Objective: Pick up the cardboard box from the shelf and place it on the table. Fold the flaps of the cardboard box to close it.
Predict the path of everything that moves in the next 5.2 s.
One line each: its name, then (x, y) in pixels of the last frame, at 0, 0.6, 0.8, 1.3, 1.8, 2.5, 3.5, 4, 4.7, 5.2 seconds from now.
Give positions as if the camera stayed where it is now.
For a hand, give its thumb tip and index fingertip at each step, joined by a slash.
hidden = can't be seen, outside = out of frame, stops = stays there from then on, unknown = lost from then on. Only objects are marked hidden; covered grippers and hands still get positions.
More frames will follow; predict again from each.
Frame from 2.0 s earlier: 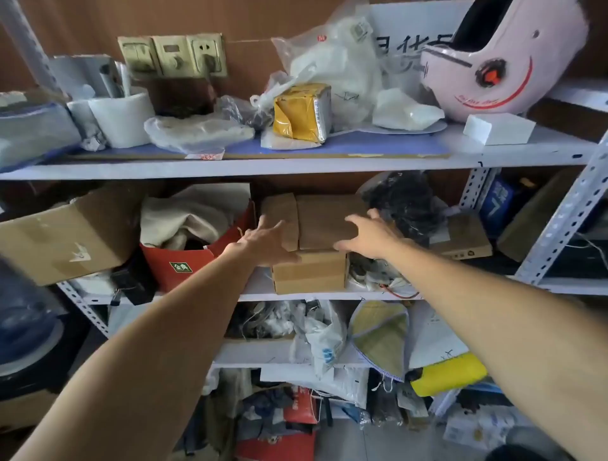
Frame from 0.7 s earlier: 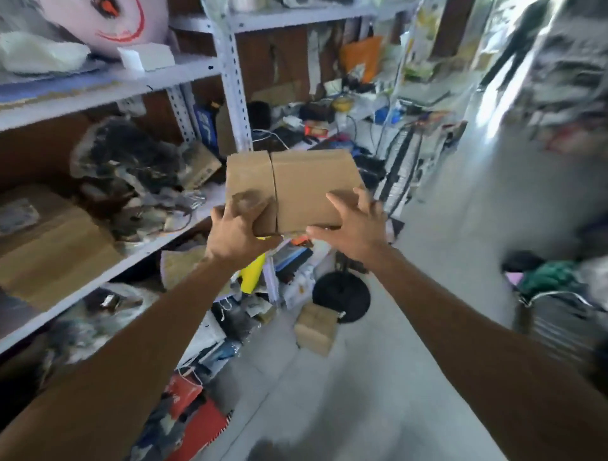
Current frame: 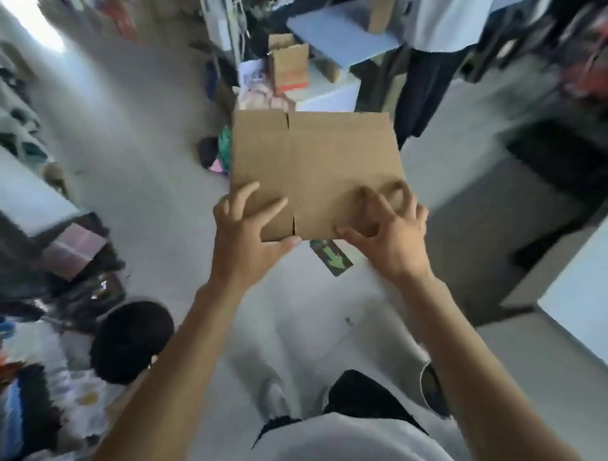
brown cardboard box: (316, 174) (514, 163) (561, 147) outside outside outside outside outside outside outside
left hand: (299, 237)/(284, 206) (469, 187)/(473, 145) (517, 165)/(522, 127) (575, 116)/(588, 88) outside outside outside outside outside outside
right hand: (338, 228)/(365, 188) (507, 200)/(561, 185) (546, 182)/(601, 173) (604, 124)/outside outside outside outside outside outside outside

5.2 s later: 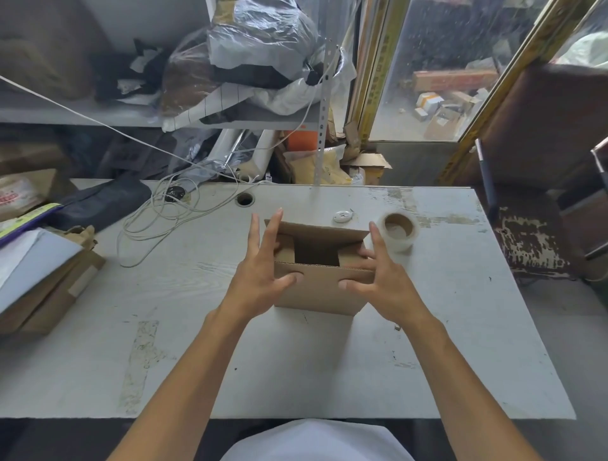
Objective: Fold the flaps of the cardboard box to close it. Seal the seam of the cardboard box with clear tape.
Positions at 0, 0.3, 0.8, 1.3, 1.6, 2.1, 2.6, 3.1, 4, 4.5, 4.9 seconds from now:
brown cardboard box: (321, 267) (321, 267) (320, 264) (352, 250) (356, 250) (361, 248) (375, 243) (375, 246) (360, 248) stops
roll of clear tape: (396, 231) (396, 231) (396, 231) (396, 231) (396, 231) (396, 231) (397, 231) (427, 189) (350, 222) stops
left hand: (300, 277)/(283, 210) (303, 273)/(276, 207) (299, 267)/(292, 241) (323, 252)/(323, 230) (328, 251)/(330, 230) (373, 250)/(366, 226) (381, 259)/(367, 224) (386, 264)/(363, 227) (347, 221)/(338, 198) (357, 241)/(334, 206) (321, 217)/(324, 214)
right hand: (335, 282)/(371, 220) (338, 274)/(360, 227) (342, 267)/(348, 250) (362, 257)/(368, 227) (362, 256)/(367, 230) (379, 244)/(374, 224) (395, 251)/(395, 238) (441, 203)/(445, 191) (357, 251)/(358, 233) (350, 246)/(352, 229) (346, 242)/(351, 219)

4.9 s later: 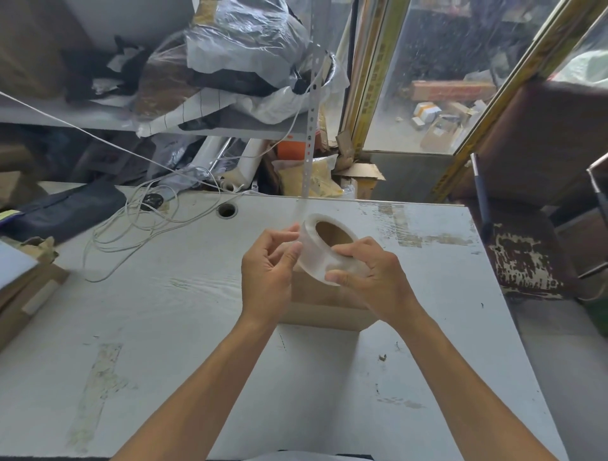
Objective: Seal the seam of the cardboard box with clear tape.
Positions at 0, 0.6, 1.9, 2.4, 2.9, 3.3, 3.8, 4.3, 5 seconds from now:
roll of clear tape: (331, 248) (341, 242) (357, 241) (351, 246) (347, 246) (342, 248) (340, 245) (345, 242) (343, 240)
left hand: (296, 244)/(299, 241) (296, 232)/(306, 240) (316, 230)/(320, 234) (310, 237)/(316, 235) (312, 239)/(312, 228) (305, 241)/(306, 232) (303, 239)/(305, 233) (306, 228)/(308, 223) (306, 228)/(310, 213)
right hand: (322, 275)/(328, 250) (335, 251)/(335, 234) (354, 245)/(351, 226) (346, 254)/(340, 238) (345, 254)/(339, 238) (337, 252)/(333, 236) (338, 248)/(331, 231) (341, 249)/(337, 229) (338, 245)/(336, 226)

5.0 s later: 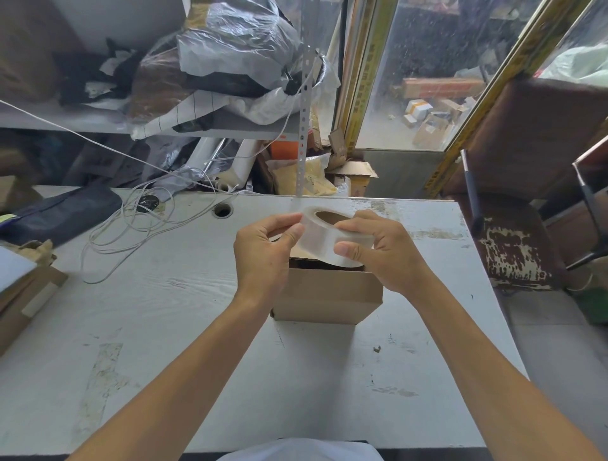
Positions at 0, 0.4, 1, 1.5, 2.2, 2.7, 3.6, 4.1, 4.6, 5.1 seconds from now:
roll of clear tape: (334, 236) (333, 239) (354, 229) (360, 243) (388, 248) (389, 249) (383, 247) (360, 256) stops
left hand: (299, 225)/(302, 210) (296, 218)/(301, 220) (303, 216)/(306, 218) (302, 231)/(302, 219) (222, 237)/(227, 225) (202, 231)/(208, 217) (159, 232)/(166, 214) (150, 239)/(151, 219) (177, 261)/(178, 245) (209, 274)/(212, 261)
right hand: (330, 240)/(328, 222) (329, 243)/(325, 225) (344, 224)/(345, 207) (332, 235)/(348, 229) (369, 264)/(371, 229) (369, 261)/(375, 223) (367, 258)/(370, 221) (346, 265)/(349, 235) (350, 267)/(351, 232) (348, 266)/(356, 233)

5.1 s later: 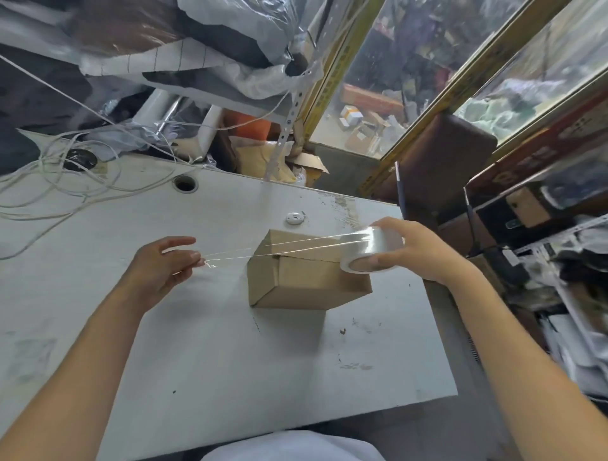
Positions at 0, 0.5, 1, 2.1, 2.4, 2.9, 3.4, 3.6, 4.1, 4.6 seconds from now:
roll of clear tape: (371, 249) (425, 247) (444, 241) (444, 240) (457, 235) (472, 228) (429, 252) (418, 251) (407, 243) (429, 259)
left hand: (196, 257)/(197, 242) (244, 253)/(242, 240) (265, 254)/(264, 245) (265, 249)/(266, 239) (260, 241)/(263, 229) (271, 225)/(275, 210) (233, 215)/(236, 201) (255, 218)/(257, 206) (294, 201)/(295, 187) (259, 209)/(265, 194)
right hand: (363, 257)/(364, 227) (427, 261)/(423, 227) (454, 254)/(445, 221) (459, 252)/(440, 217) (472, 247)/(451, 211) (487, 243)/(471, 204) (410, 261)/(414, 227) (403, 263)/(413, 234) (415, 259)/(422, 235) (426, 271)/(426, 244)

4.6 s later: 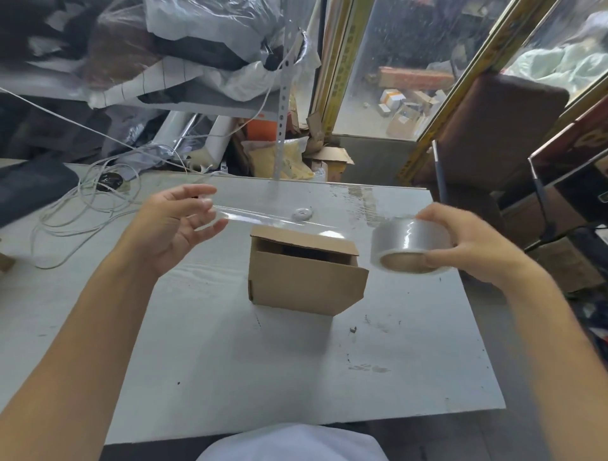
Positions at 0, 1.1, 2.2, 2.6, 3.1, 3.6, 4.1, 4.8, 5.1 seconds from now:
roll of clear tape: (411, 245) (393, 328) (378, 307) (392, 304) (385, 306) stops
left hand: (213, 207)/(217, 191) (242, 240)/(252, 219) (232, 234)/(238, 226) (245, 243)/(252, 231) (255, 253)/(267, 241) (248, 246)/(252, 229) (243, 254)/(244, 248) (239, 249)/(238, 243) (243, 256)/(237, 243)
right hand: (407, 260)/(407, 228) (348, 277)/(333, 233) (353, 275)/(328, 251) (360, 267)/(342, 243) (352, 270)/(332, 240) stops

